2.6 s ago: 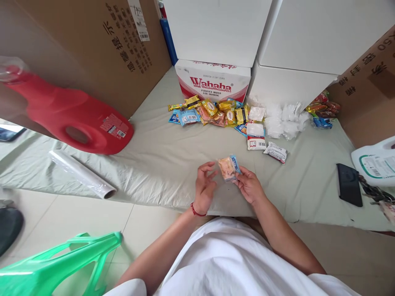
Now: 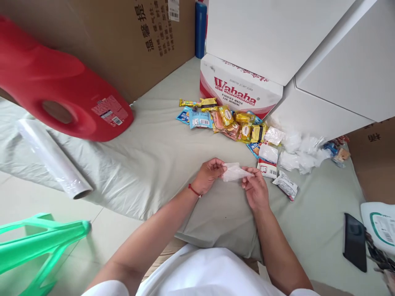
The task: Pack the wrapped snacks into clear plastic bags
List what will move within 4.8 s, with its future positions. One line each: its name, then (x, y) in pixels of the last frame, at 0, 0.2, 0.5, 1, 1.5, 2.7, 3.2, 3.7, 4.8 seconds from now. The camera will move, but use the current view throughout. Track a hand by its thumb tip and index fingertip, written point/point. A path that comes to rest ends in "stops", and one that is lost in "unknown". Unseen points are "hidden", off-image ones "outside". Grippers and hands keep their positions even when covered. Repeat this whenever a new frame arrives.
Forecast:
clear plastic bag: (235, 173) (231, 180) (242, 173) (243, 188) (234, 176) (243, 186) (238, 190) (237, 202) (227, 200)
left hand: (229, 168)/(224, 168) (233, 172)/(227, 176) (224, 163)/(220, 167) (236, 168)/(234, 172) (226, 158)/(221, 163) (224, 156)/(215, 160) (197, 163)/(189, 162) (228, 171)/(213, 160) (209, 200)/(208, 200)
right hand: (248, 174)/(249, 170) (237, 180)/(237, 177) (258, 171)/(258, 174) (261, 171)/(258, 172) (251, 175)/(257, 166) (274, 204)/(275, 186) (252, 188)/(249, 190) (266, 194)/(265, 193) (258, 206)/(252, 195)

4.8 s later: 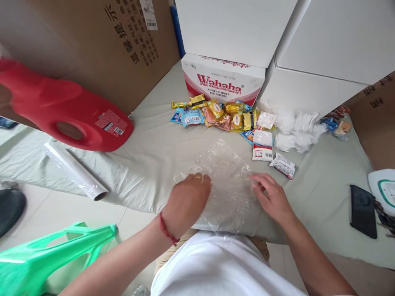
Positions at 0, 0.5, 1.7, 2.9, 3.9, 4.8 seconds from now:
clear plastic bag: (223, 185) (226, 189) (219, 181) (217, 188) (210, 190) (212, 169)
yellow snack packet with black stripe: (249, 121) (249, 121) (246, 128) (215, 179) (215, 179) hidden
salmon-pink snack packet: (209, 115) (209, 115) (209, 115) (224, 146) (216, 175) (216, 175)
left hand: (206, 186)/(206, 187) (209, 165)/(206, 154) (202, 161)/(202, 150) (202, 161)/(203, 150) (187, 169)/(190, 158) (155, 130)/(157, 132)
right hand: (254, 187)/(247, 178) (271, 163)/(270, 162) (246, 128)/(244, 129) (236, 145)/(226, 142) (227, 208)/(223, 196) (241, 167)/(241, 171)

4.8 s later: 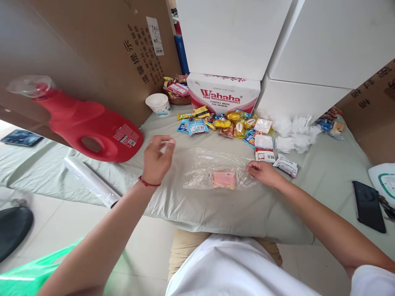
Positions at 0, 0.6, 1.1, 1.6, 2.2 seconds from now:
clear plastic bag: (219, 173) (229, 171) (208, 168) (213, 182) (232, 178)
left hand: (170, 139)/(170, 141) (223, 177)/(225, 177) (222, 179)/(223, 181) (186, 165)/(187, 164) (224, 177)/(230, 180)
right hand: (246, 169)/(247, 174) (230, 156)/(232, 152) (230, 176)/(220, 173) (230, 188)/(213, 185) (233, 192)/(224, 192)

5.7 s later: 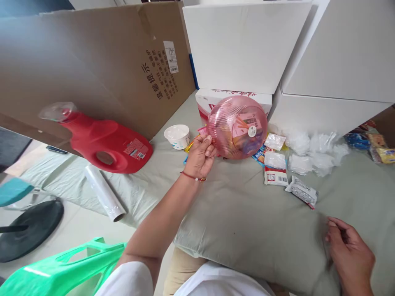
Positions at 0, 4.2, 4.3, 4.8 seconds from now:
translucent pink plastic bowl: (238, 127) (375, 156) stops
white paper cup: (178, 136) (178, 136) (178, 136) (268, 207)
bunch of assorted snack packets: (236, 132) (230, 143) stops
left hand: (214, 133)/(205, 138) (212, 216)/(223, 206) (210, 217)/(220, 206) (200, 215)/(207, 213)

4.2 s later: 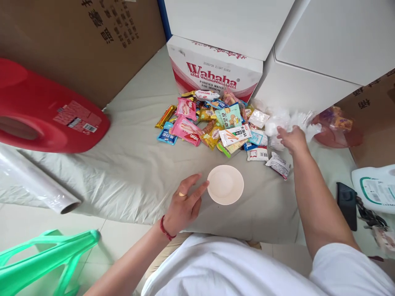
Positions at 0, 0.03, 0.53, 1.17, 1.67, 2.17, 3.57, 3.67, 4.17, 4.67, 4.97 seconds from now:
white paper cup: (225, 184) (225, 184) (249, 172) (339, 131) stops
clear plastic bag: hidden hidden hidden hidden (262, 136) (274, 143) (228, 180) (226, 183) (230, 187) (219, 186) (215, 185)
left hand: (195, 193)/(208, 182) (193, 194)/(205, 183) (182, 194)/(190, 191) (182, 194)/(189, 192) (182, 195)/(190, 192) (180, 195)/(188, 192) (205, 186)/(206, 190) (204, 184)/(207, 182) (229, 192)/(223, 190) (207, 183)/(205, 189) (201, 180)/(197, 185)

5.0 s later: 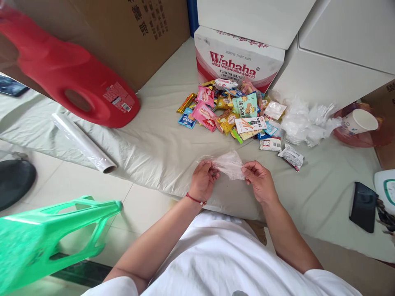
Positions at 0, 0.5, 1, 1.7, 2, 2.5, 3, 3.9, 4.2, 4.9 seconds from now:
clear plastic bag: (226, 165) (226, 158) (227, 158) (224, 164) (222, 163) (221, 169) (230, 165) (239, 173) (227, 177) (228, 170)
left hand: (214, 160)/(210, 165) (211, 163)/(207, 165) (217, 163)/(217, 169) (214, 171)/(217, 174) (211, 169)/(216, 171) (216, 177)/(220, 179) (219, 175)/(200, 154) (207, 166)/(205, 171) (206, 170)/(204, 172) (228, 185)/(220, 186)
right hand: (241, 168)/(243, 169) (241, 168)/(242, 168) (245, 170)/(247, 171) (242, 165)/(242, 168) (242, 164)/(244, 167) (226, 178)/(227, 156) (249, 162)/(249, 165) (280, 181)/(279, 172) (247, 177)/(246, 174) (220, 204)/(215, 204)

